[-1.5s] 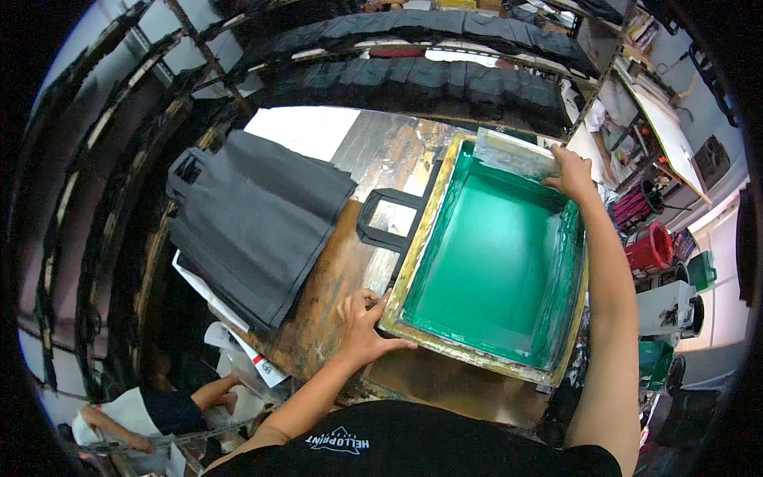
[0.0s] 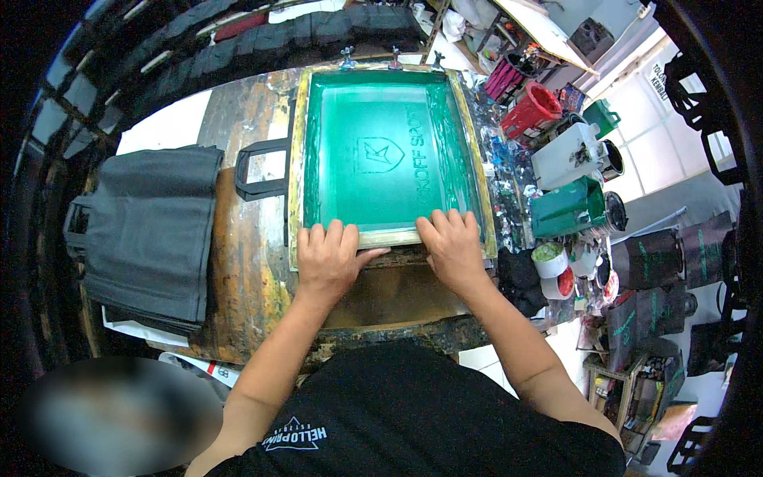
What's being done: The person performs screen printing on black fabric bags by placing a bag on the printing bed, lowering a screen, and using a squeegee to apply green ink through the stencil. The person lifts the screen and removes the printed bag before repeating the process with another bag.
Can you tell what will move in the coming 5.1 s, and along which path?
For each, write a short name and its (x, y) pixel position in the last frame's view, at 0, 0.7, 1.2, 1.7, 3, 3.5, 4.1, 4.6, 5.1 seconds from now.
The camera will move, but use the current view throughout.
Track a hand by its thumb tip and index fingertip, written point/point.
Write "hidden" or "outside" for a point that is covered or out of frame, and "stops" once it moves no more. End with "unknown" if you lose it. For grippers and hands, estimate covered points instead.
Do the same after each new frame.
wooden screen printing frame with green mesh: (387, 161) (389, 165) (394, 113) (383, 53) (378, 49) (369, 47) (379, 52) (386, 47) (386, 49)
wooden-handled squeegee: (387, 236) (390, 240) (408, 53) (396, 1) outside outside outside (386, 3) (355, 9)
black fabric tote bag: (269, 168) (269, 168) (269, 168) (390, 161) (126, 337) (162, 448) hidden hidden hidden
black fabric tote bag: (153, 233) (153, 233) (153, 233) (153, 233) (153, 233) (140, 230) (229, 207) (346, 170) (383, 165)
left hand: (380, 248)/(347, 245) (307, 279)/(283, 255) (273, 161)/(202, 134) (304, 212)/(282, 182) (224, 214)/(212, 207) (187, 224)/(180, 224) (307, 177)/(302, 174) (407, 230)/(397, 195) (435, 222)/(433, 194)
right hand: (431, 236)/(423, 225) (424, 250)/(412, 225) (406, 44)/(452, 21) outside outside outside outside outside outside

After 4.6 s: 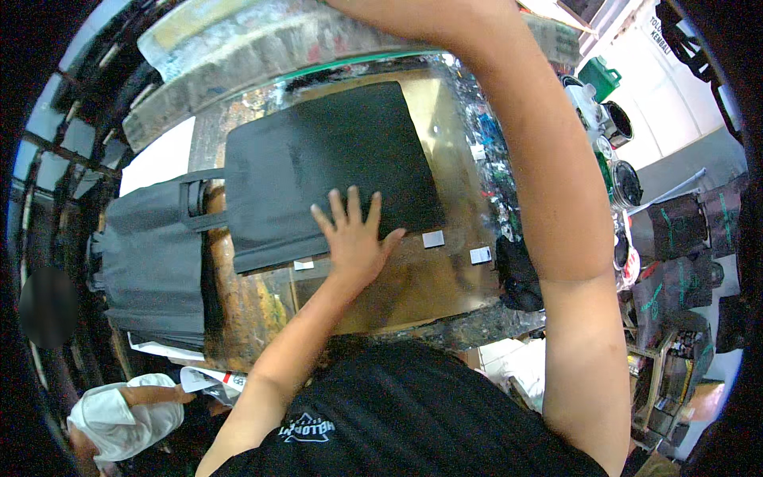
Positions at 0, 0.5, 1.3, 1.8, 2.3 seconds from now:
wooden screen printing frame with green mesh: (322, 50) (322, 54) (327, 163) (355, 163) (359, 169)
wooden-handled squeegee: (274, 17) (241, 39) (305, 111) (366, 209) (349, 139)
black fabric tote bag: (328, 176) (369, 163) (251, 186) stops
left hand: (396, 229)/(381, 194) (427, 216)/(422, 186) (244, 199)/(217, 165) (329, 278)/(271, 242) (328, 290)/(274, 253)
right hand: outside outside (349, 121)/(380, 68) (414, 225)/(404, 182) (397, 147)/(381, 117)

